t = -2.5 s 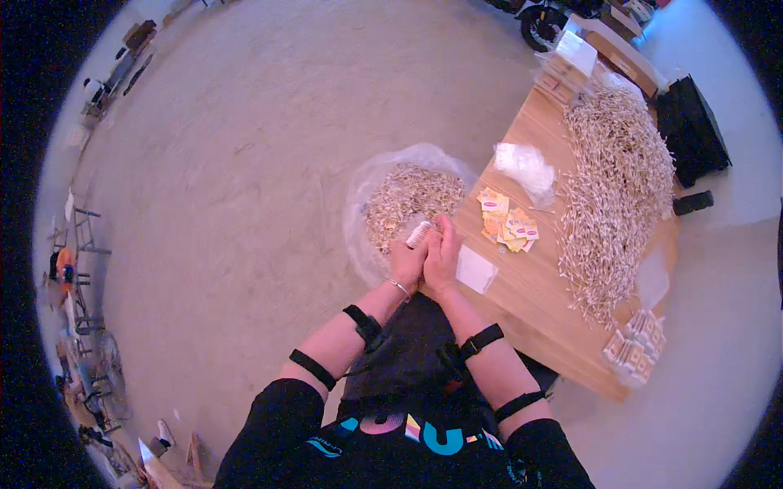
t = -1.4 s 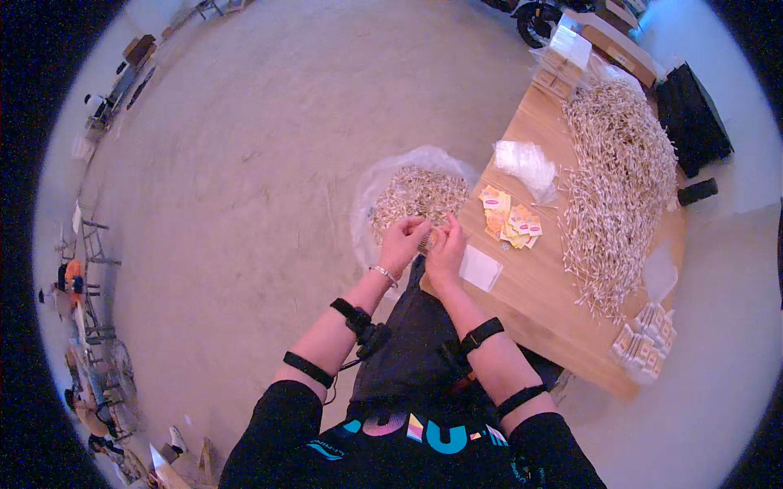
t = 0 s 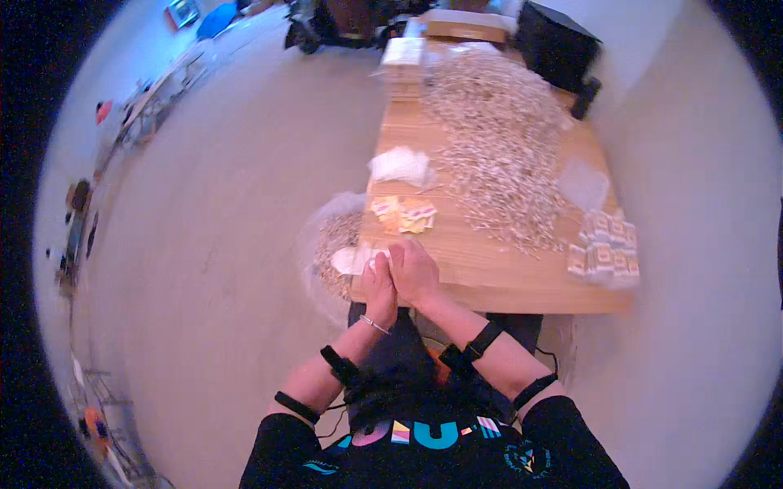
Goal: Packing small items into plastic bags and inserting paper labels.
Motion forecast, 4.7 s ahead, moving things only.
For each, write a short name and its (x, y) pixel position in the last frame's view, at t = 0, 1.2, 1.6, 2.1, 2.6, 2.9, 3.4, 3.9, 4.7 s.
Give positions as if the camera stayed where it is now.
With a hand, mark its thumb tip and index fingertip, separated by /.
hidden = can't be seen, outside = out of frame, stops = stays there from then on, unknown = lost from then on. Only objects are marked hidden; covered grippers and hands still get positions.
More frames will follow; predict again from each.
filled clear packet of cotton swabs: (384, 257) (436, 288) (437, 285) (438, 292) (446, 282) stops
left hand: (387, 255)/(392, 257) (451, 303)/(453, 297) (450, 300)/(452, 295) (449, 305)/(453, 297) (448, 282)/(446, 277) (447, 280)/(446, 275) (446, 284)/(443, 280) (448, 278)/(446, 278) (443, 286)/(442, 276)
right hand: (391, 251)/(397, 249) (447, 289)/(448, 281) (449, 292)/(456, 288) (457, 291)/(459, 278) (456, 281)/(458, 280) (456, 283)/(457, 280) (455, 284)/(459, 283) (455, 279)/(454, 277) (456, 285)/(454, 275)

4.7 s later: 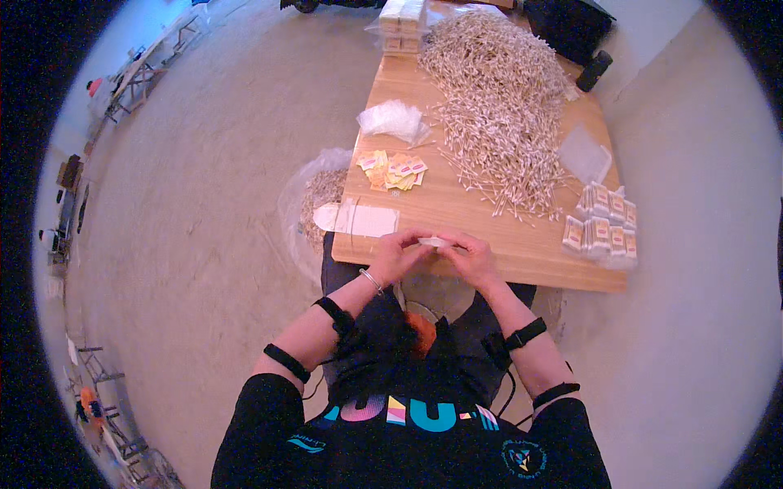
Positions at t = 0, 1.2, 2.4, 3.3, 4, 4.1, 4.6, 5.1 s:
filled clear packet of cotton swabs: (432, 243) (435, 241) (437, 242) (434, 243) (437, 245) (436, 247) (443, 249) (490, 221)
left hand: (429, 247)/(429, 237) (429, 241)/(429, 241) (421, 244)/(421, 239) (430, 240)/(424, 242) (420, 244)/(428, 239) (420, 246)/(426, 239) (421, 246)/(420, 242) (408, 230)/(407, 227)
right hand: (442, 247)/(441, 237) (439, 243)/(438, 244) (436, 246)/(442, 240) (438, 242)/(439, 242) (446, 253)/(446, 242) (447, 252)/(448, 240) (436, 249)/(440, 245) (495, 231)/(496, 230)

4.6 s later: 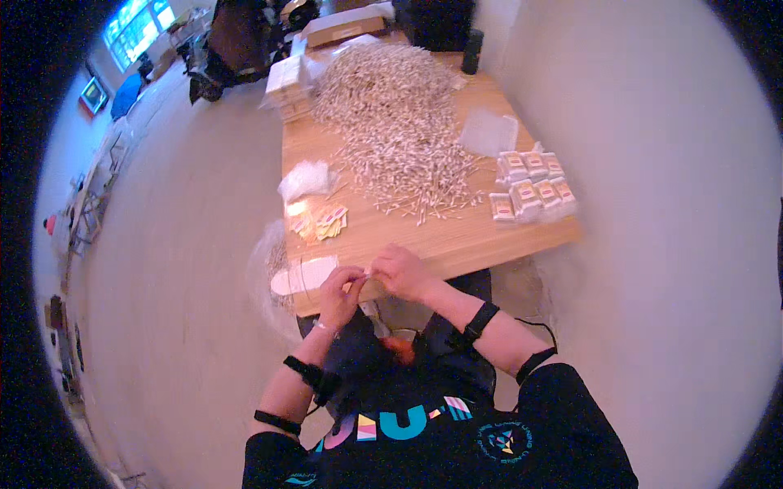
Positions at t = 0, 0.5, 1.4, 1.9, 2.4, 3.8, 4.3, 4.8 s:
filled clear packet of cotton swabs: (369, 275) (406, 234) (499, 205) stops
small empty clear plastic bag: hidden hidden hidden hidden (329, 186) (271, 269) (284, 273) (275, 280)
left hand: (361, 279)/(359, 276) (348, 271)/(346, 269) (352, 282)/(352, 282) (358, 284)/(357, 281) (358, 279)/(357, 278) (271, 272)/(283, 263) (283, 279)/(280, 278) (265, 281)/(265, 281)
right hand: (374, 277)/(376, 272) (424, 239)/(426, 238) (388, 210)/(388, 203) (315, 191)/(309, 182) (334, 188)/(331, 186) (289, 258)/(293, 262) (279, 272)/(283, 275) (281, 280)/(290, 279)

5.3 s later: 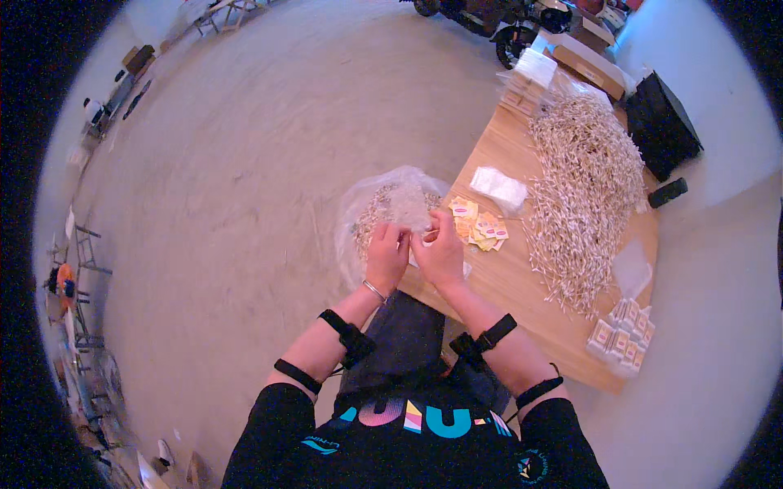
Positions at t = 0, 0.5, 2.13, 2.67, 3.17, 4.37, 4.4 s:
small empty clear plastic bag: (410, 213) (406, 212) (388, 236) stops
left hand: (406, 235)/(406, 231) (399, 233)/(390, 228) (400, 251)/(398, 255) (403, 253)/(400, 260) (401, 255)/(398, 263) (382, 238)/(382, 241) (383, 238)/(383, 241)
right hand: (419, 233)/(432, 216) (416, 234)/(425, 221) (413, 237)/(412, 235) (415, 235)/(417, 235) (413, 234)/(415, 235) (406, 234)/(407, 233) (406, 234)/(408, 233)

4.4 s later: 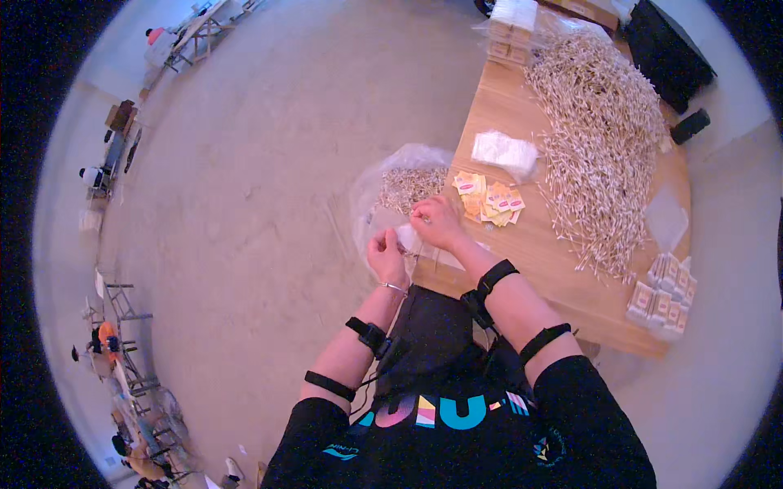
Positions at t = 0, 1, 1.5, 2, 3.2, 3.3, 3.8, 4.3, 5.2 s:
left hand: (392, 230)/(393, 234) (420, 250)/(419, 255) (439, 249)/(426, 218) (525, 270)/(542, 243) (532, 260)/(536, 242) (535, 258)/(538, 238) (528, 253)/(529, 248) (519, 266)/(527, 259) (527, 269)/(535, 246)
right hand: (417, 221)/(418, 219) (426, 220)/(431, 221) (578, 223)/(598, 219) (586, 231)/(593, 220) (582, 261)/(593, 242) (571, 266)/(579, 245) (575, 262)/(585, 249) (547, 226)/(552, 221) (566, 259)/(569, 255)

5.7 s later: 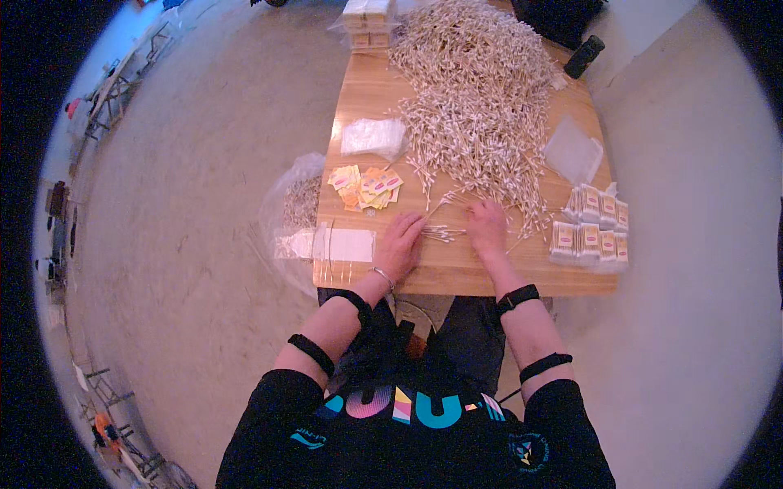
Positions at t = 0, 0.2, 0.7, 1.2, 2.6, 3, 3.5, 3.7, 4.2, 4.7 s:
left hand: (418, 239)/(424, 222) (420, 237)/(425, 218) (421, 236)/(425, 225) (419, 242)/(427, 231) (425, 243)/(425, 223) (424, 241)/(424, 227) (424, 238)/(426, 228) (421, 240)/(426, 231) (433, 256)/(428, 222) (453, 258)/(437, 215)
right hand: (465, 213)/(468, 210) (446, 217)/(448, 214) (463, 232)/(462, 225) (463, 217)/(463, 214) (462, 227)/(461, 218) (462, 242)/(464, 237) (473, 235)/(475, 231) (486, 235)/(487, 232) (449, 228)/(447, 221) (463, 240)/(467, 218)

